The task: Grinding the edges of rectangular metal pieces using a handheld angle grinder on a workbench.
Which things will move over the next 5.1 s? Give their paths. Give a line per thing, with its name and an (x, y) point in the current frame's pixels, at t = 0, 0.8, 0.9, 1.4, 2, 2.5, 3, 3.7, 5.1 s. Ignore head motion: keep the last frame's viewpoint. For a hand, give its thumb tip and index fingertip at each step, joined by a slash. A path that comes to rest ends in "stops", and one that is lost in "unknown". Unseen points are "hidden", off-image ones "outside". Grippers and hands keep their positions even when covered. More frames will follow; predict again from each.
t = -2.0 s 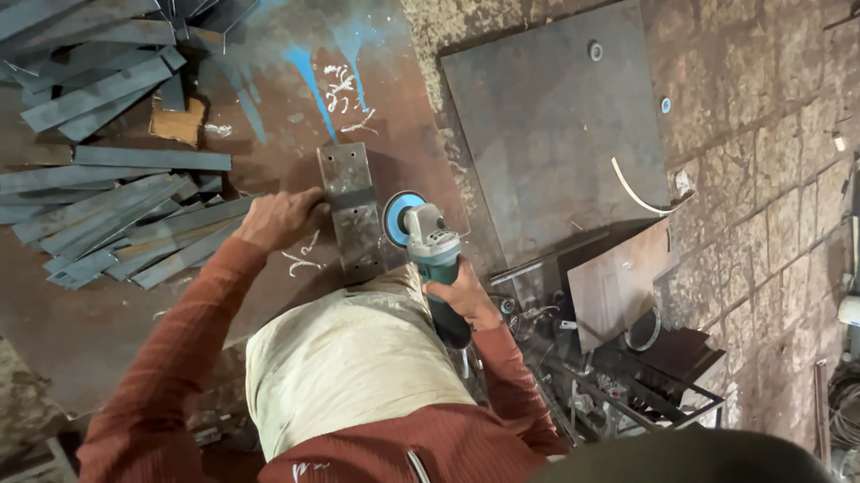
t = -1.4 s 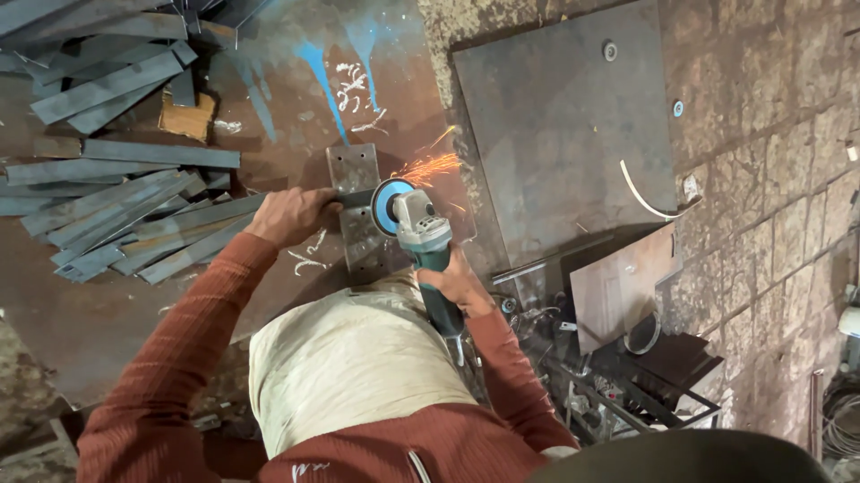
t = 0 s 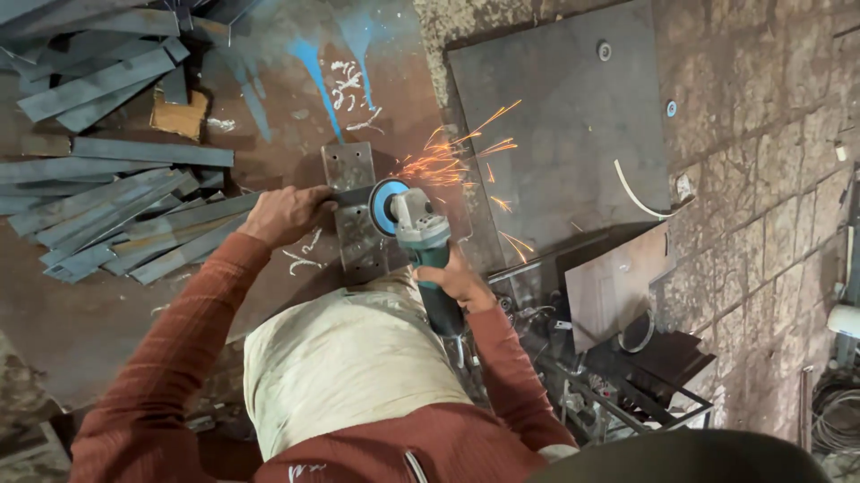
left hand: (331, 205)/(327, 195) (329, 208)/(316, 198) (330, 209)/(316, 198) (328, 215)/(323, 203) (328, 214)/(314, 203) (328, 208)/(326, 197) (326, 196)/(317, 192) (322, 197)/(310, 187) (330, 215)/(319, 206)
right hand: (416, 275)/(419, 240) (421, 282)/(421, 254) (420, 277)/(419, 245) (425, 284)/(423, 264) (434, 282)/(426, 263) (423, 278)/(419, 247) (421, 274)/(417, 245) (414, 268)/(411, 240) (429, 268)/(416, 254)

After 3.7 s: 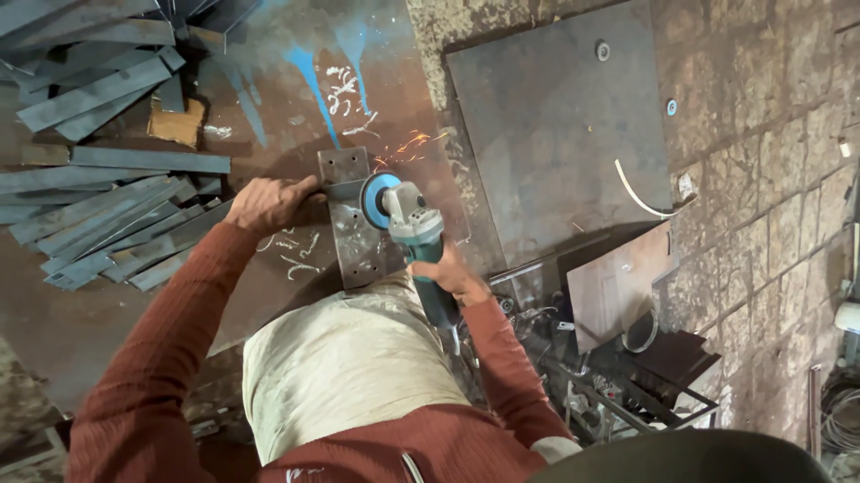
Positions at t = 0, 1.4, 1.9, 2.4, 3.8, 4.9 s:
teal angle grinder with blue disc: (419, 240) (426, 247) (436, 241) (429, 256) (432, 264) (449, 273)
flat rectangular steel strip: (314, 195) (318, 210) (321, 210) (319, 218) (317, 202) (290, 204)
left hand: (320, 198)/(308, 188) (328, 216)/(318, 207) (327, 220)/(319, 209) (325, 223)/(319, 217) (318, 221)/(325, 196) (294, 211)/(286, 195)
right hand: (412, 268)/(408, 241) (426, 269)/(414, 255) (430, 267)/(424, 247) (429, 283)/(417, 258) (422, 291)/(426, 261) (434, 298)/(436, 276)

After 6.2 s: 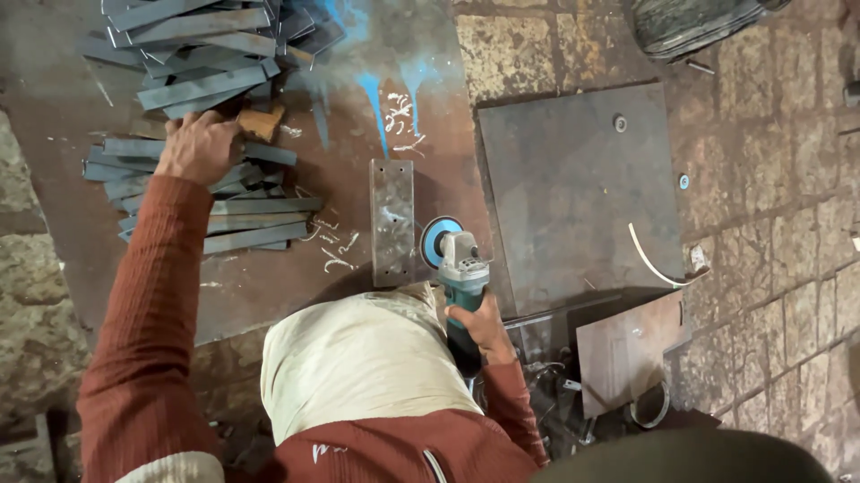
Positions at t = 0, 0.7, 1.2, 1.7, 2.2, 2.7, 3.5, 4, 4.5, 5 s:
teal angle grinder with blue disc: (462, 286) (464, 288) (463, 284) (462, 285) (449, 280) (445, 276) (448, 269) (448, 282) (449, 269) (446, 268)
flat rectangular steel strip: (231, 148) (228, 150) (223, 139) (352, 213) (359, 217) (358, 212) (358, 211) (359, 208) stops
left hand: (234, 146)/(234, 128) (213, 144)/(236, 132) (226, 156)/(229, 129) (357, 223)/(351, 207) (363, 223)/(362, 218) (364, 224)/(362, 217) (365, 222)/(362, 215) (361, 219)/(356, 211) (362, 222)/(352, 215) (358, 212)/(353, 208)
right hand: (450, 309)/(452, 289) (450, 309)/(453, 291) (449, 309)/(450, 292) (450, 309)/(452, 288) (440, 305)/(440, 281) (436, 301)/(434, 279) (439, 293)/(443, 269) (439, 307)/(439, 291) (440, 294)/(438, 276) (435, 292)/(437, 266)

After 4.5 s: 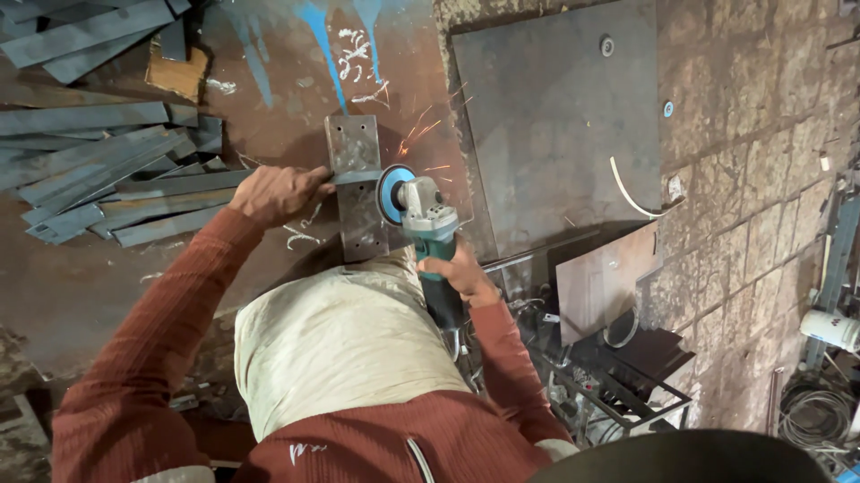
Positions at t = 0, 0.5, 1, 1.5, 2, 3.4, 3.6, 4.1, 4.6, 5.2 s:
teal angle grinder with blue disc: (430, 237) (427, 236) (423, 233) (428, 240) (429, 234) (432, 231) (431, 219) (429, 216) (439, 229) (444, 240)
flat rectangular steel strip: (322, 180) (320, 174) (319, 173) (319, 174) (318, 179) (317, 175) (320, 177) (320, 177) (300, 148) (322, 173)
left hand: (330, 188)/(318, 179) (325, 177)/(319, 169) (325, 175)/(320, 172) (329, 184)/(311, 169) (332, 187)/(317, 179) (326, 183)/(313, 174) (326, 187)/(316, 176) (328, 188)/(317, 175) (298, 158)/(311, 158) (319, 181)/(319, 142)
right hand: (421, 265)/(419, 245) (416, 262)/(417, 233) (413, 260)/(416, 221) (420, 266)/(420, 237) (421, 263)/(422, 237) (427, 257)/(422, 231) (427, 245)/(425, 213) (425, 239)/(420, 219) (428, 255)/(430, 234) (431, 266)/(435, 240)

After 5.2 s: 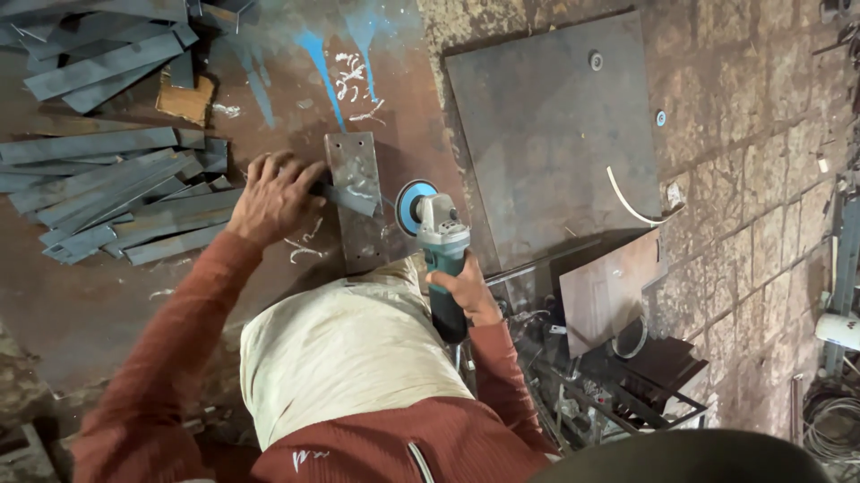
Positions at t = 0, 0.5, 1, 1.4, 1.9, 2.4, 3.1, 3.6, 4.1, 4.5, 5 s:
teal angle grinder with blue disc: (442, 251) (432, 256) (421, 241) (418, 244) (417, 251) (425, 242) (424, 253) (433, 255) (428, 250) (428, 252) (421, 241)
left hand: (320, 197)/(319, 159) (324, 202)/(321, 190) (328, 195)/(325, 186) (329, 195)/(326, 187) (329, 197)/(326, 186) (326, 197)/(322, 187) (325, 195)/(320, 186) (327, 204)/(315, 196) (327, 203)/(322, 191) (325, 197)/(322, 195) (322, 190)/(319, 184)
right hand: (430, 277)/(434, 252) (423, 281)/(421, 256) (413, 267)/(413, 245) (411, 271)/(412, 242) (412, 276)/(409, 252) (415, 268)/(416, 242) (416, 280)/(414, 263) (422, 282)/(422, 259) (419, 279)/(419, 253) (422, 280)/(423, 253) (412, 269)/(410, 247)

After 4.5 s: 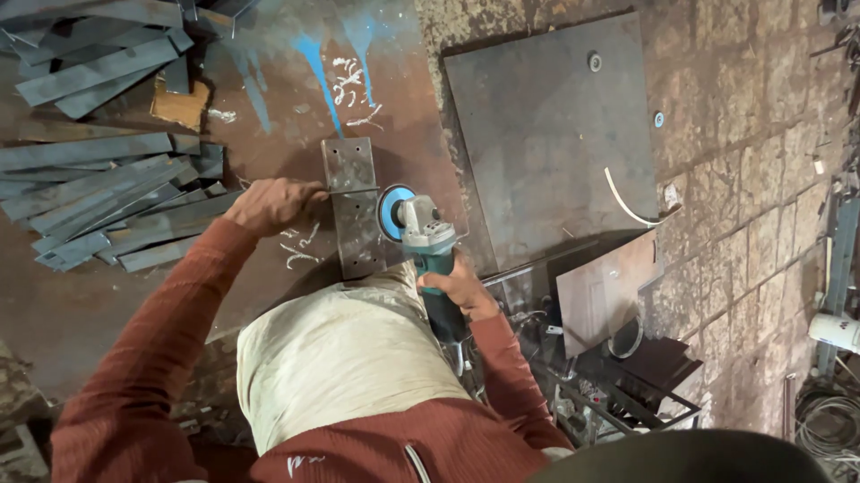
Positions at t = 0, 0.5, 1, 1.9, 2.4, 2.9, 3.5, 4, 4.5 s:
teal angle grinder with blue disc: (429, 252) (422, 241) (426, 250) (431, 244) (427, 241) (425, 231) (438, 246) (446, 250) (448, 256)
flat rectangular steel strip: (321, 193) (316, 191) (315, 191) (318, 199) (317, 201) (318, 200) (317, 181) (126, 21) outside
left hand: (324, 197)/(321, 195) (321, 190)/(318, 183) (321, 198)/(310, 183) (323, 209)/(317, 195) (324, 209)/(315, 194) (327, 211)/(320, 196) (318, 198)/(318, 189) (138, 22)/(142, 42) (138, 32)/(136, 27)
right hand: (422, 280)/(423, 253) (412, 269)/(410, 247) (418, 277)/(415, 252) (424, 270)/(424, 243) (424, 269)/(416, 243) (418, 258)/(420, 234) (426, 268)/(429, 246) (433, 275)/(437, 251) (435, 280)/(441, 257)

